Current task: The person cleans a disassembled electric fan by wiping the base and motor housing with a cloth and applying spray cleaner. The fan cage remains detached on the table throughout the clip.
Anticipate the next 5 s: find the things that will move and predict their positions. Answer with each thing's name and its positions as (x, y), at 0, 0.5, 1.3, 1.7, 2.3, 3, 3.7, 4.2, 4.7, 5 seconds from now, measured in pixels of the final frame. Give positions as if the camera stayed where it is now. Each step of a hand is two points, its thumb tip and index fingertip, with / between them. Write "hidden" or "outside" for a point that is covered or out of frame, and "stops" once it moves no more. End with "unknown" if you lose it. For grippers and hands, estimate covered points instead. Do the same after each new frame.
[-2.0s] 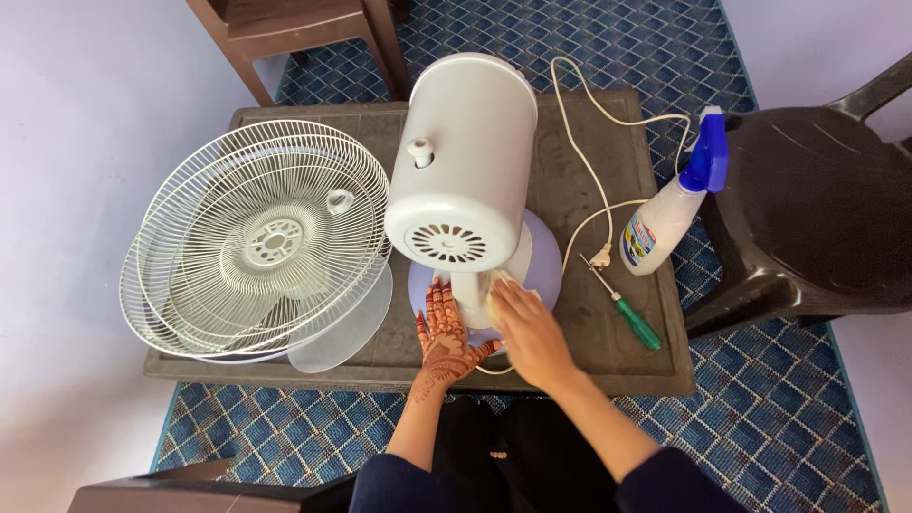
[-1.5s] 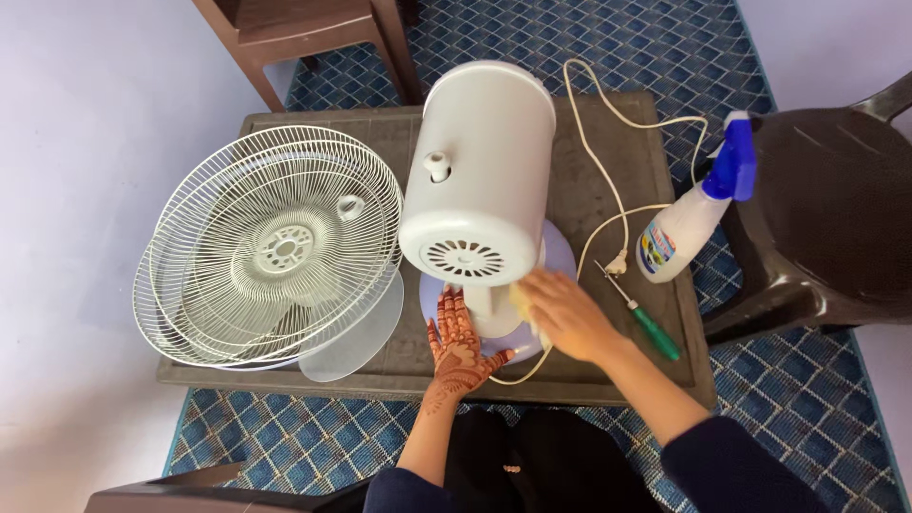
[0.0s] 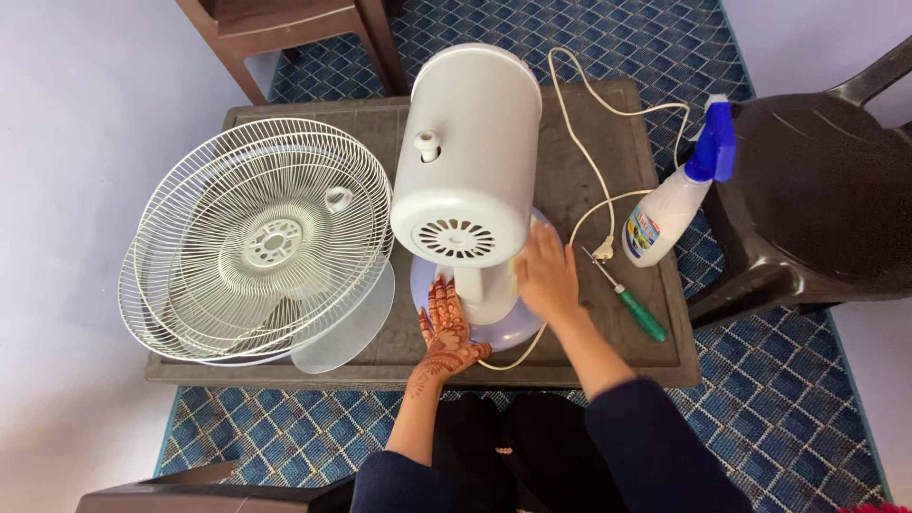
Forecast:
pale yellow cleaning cloth: (530, 238) (527, 278) hidden hidden hidden (515, 283) (505, 329) (467, 312) (433, 298) (517, 319)
left hand: (490, 353)/(448, 282) (490, 347)/(449, 281) (491, 349)/(450, 284) (491, 349)/(448, 285) (491, 347)/(449, 287) (487, 349)/(448, 283) (457, 338)/(453, 294) (420, 348)/(420, 309) (418, 348)/(415, 317) (434, 352)/(428, 321)
right hand: (518, 259)/(530, 228) (525, 311)/(526, 274) (502, 232)/(502, 192) (503, 228)/(500, 191) (480, 237)/(470, 214) (520, 292)/(515, 278) (512, 345)/(499, 309) (479, 354)/(461, 319) (435, 319)/(432, 309) (538, 333)/(506, 309)

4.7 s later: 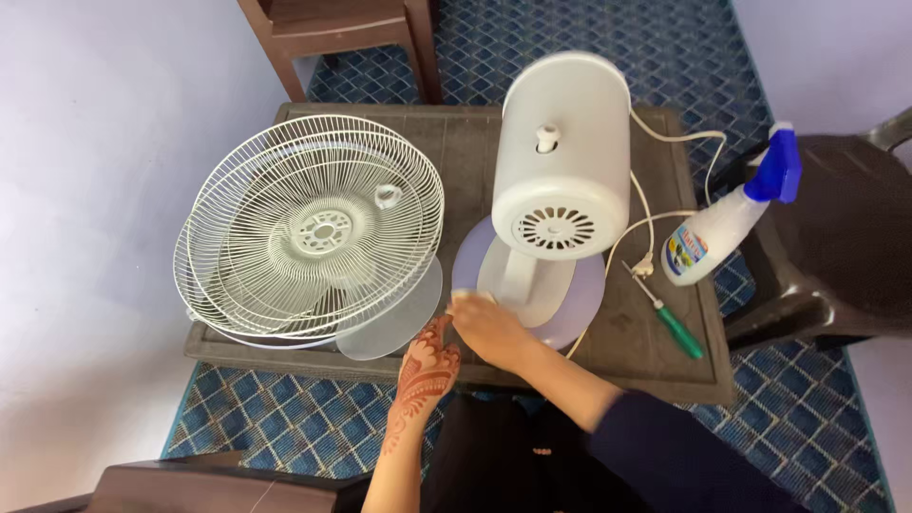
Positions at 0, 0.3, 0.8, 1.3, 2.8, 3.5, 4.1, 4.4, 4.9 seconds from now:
pale yellow cleaning cloth: (465, 299) (551, 324) (522, 331) (547, 334) (525, 319) (546, 315) (548, 298) (549, 294) (578, 242)
left hand: (449, 346)/(448, 316) (464, 352)/(458, 321) (484, 367)/(485, 314) (483, 366)/(486, 313) (481, 364)/(484, 311) (480, 352)/(479, 311) (526, 298)/(509, 263) (529, 288)/(506, 259) (530, 283)/(508, 254)
right hand: (466, 319)/(462, 310) (571, 340)/(542, 313) (537, 351)/(530, 340) (550, 348)/(549, 335) (539, 336)/(526, 316) (561, 358)/(543, 306) (557, 310)/(545, 284) (544, 310)/(544, 282) (550, 258)/(555, 231)

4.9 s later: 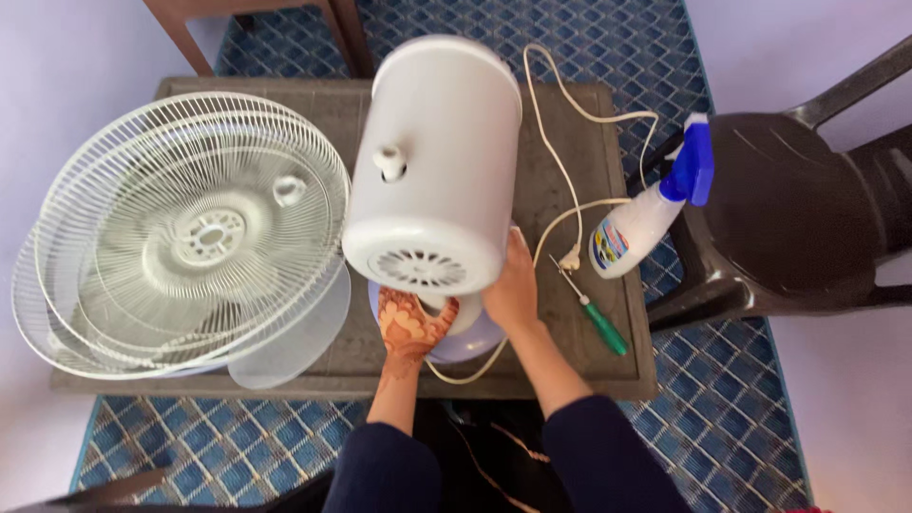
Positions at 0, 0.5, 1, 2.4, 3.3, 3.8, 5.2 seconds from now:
pale yellow cleaning cloth: (513, 237) (496, 277) (481, 315) (467, 319) hidden hidden (450, 233)
white fan body with lavender base: (435, 209) (432, 199) (436, 202) (433, 202) (437, 209) (443, 210) (448, 319)
left hand: (460, 287)/(435, 254) (461, 284)/(435, 250) (462, 286)/(437, 253) (465, 286)/(439, 251) (466, 284)/(438, 245) (465, 283)/(438, 244) (354, 60)/(486, 80)
right hand: (483, 256)/(487, 225) (481, 280)/(491, 239) (479, 330)/(479, 289) (472, 327)/(477, 286) (469, 245)/(478, 206) (481, 245)/(482, 221) (448, 318)/(401, 285)

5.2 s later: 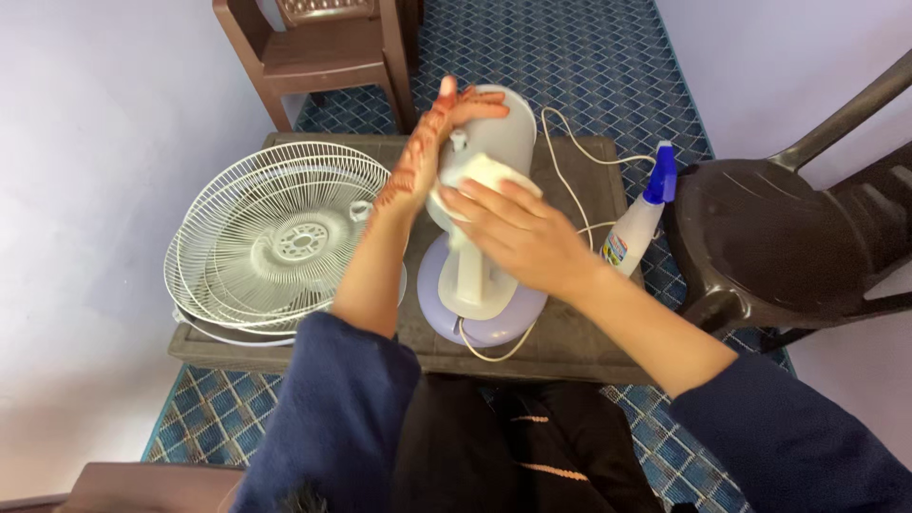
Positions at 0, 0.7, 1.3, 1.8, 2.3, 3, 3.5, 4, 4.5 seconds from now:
pale yellow cleaning cloth: (484, 181) (504, 132) (499, 145) (498, 153) (488, 155) (499, 186) (533, 201) (528, 144) (529, 152)
left hand: (447, 93)/(505, 111) (498, 137)/(484, 98) (481, 152)/(471, 97) (481, 161)/(469, 107) (479, 158)/(469, 106) (491, 156)/(470, 106) (493, 159)/(472, 110) (489, 160)/(468, 109) (482, 133)/(469, 111)
right hand: (482, 234)/(458, 209) (516, 135)/(500, 95) (514, 150)/(489, 116) (515, 161)/(501, 133) (502, 158)/(490, 127) (515, 177)/(524, 144) (534, 180)/(519, 172) (542, 149)/(536, 122) (542, 164)/(535, 135)

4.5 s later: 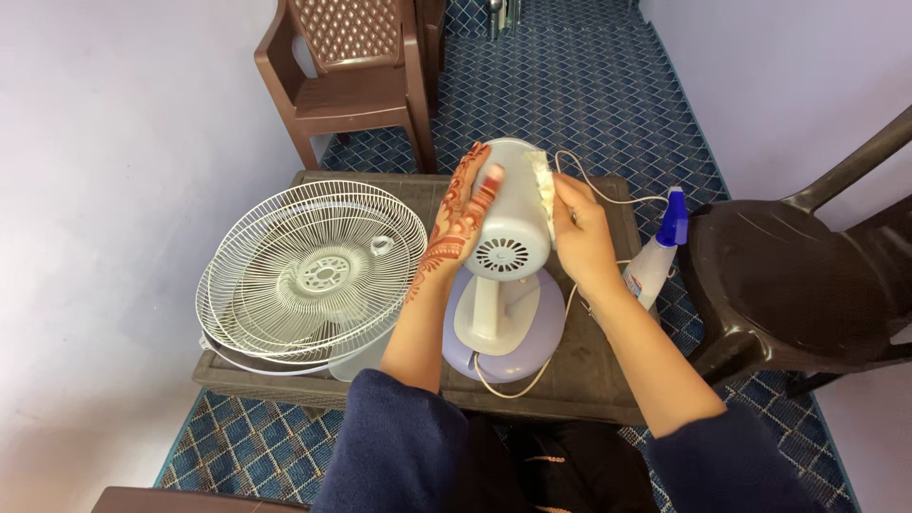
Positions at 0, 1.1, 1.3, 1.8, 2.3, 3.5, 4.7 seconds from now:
pale yellow cleaning cloth: (543, 188) (508, 202) (501, 199) (501, 205) (504, 202) (515, 213) (505, 265)
left hand: (497, 169)/(485, 148) (455, 161)/(486, 149) (455, 161)/(489, 148) (455, 159)/(487, 147) (450, 158)/(487, 146) (455, 159)/(487, 143) (467, 156)/(487, 143)
right hand: (556, 199)/(548, 172) (491, 202)/(487, 189) (483, 204)/(491, 186) (483, 201)/(484, 188) (485, 201)/(478, 188) (516, 228)/(512, 190) (523, 291)/(499, 265)

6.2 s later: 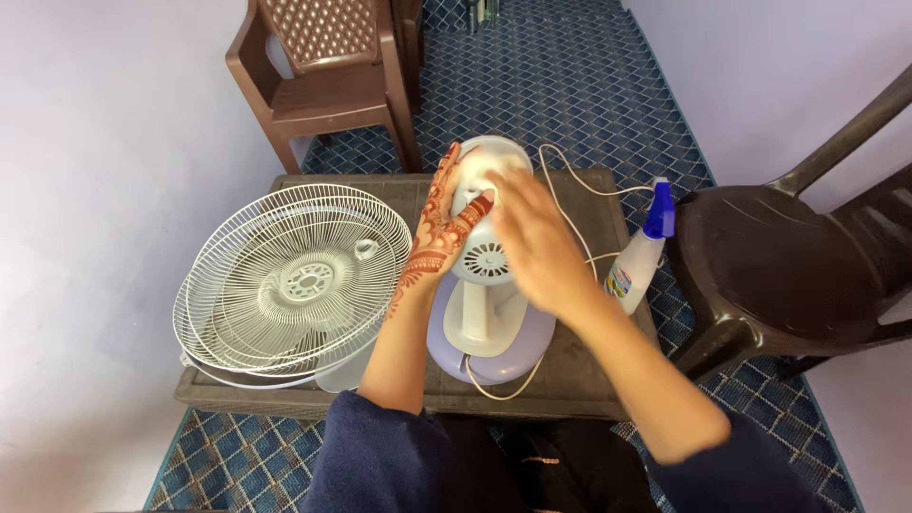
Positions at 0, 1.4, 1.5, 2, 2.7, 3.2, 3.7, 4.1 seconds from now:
pale yellow cleaning cloth: (487, 168) (505, 178) (535, 176) (529, 241) (462, 202) (538, 208) (561, 176) (607, 239)
white fan body with lavender base: (489, 255) (495, 258) (496, 255) (491, 260) (486, 251) (505, 250) (515, 230) (525, 235)
left hand: (493, 191)/(473, 147) (489, 186)/(479, 150) (487, 189)/(478, 151) (487, 190)/(478, 155) (426, 310)/(423, 298) (451, 340)/(442, 340) (477, 369)/(458, 322) (502, 325)/(478, 275)
right hand: (509, 199)/(510, 166) (516, 204)/(515, 168) (533, 200)/(523, 185) (533, 255)/(542, 213) (432, 245)/(475, 162) (505, 253)/(546, 177) (530, 223)/(544, 149) (591, 245)/(606, 224)

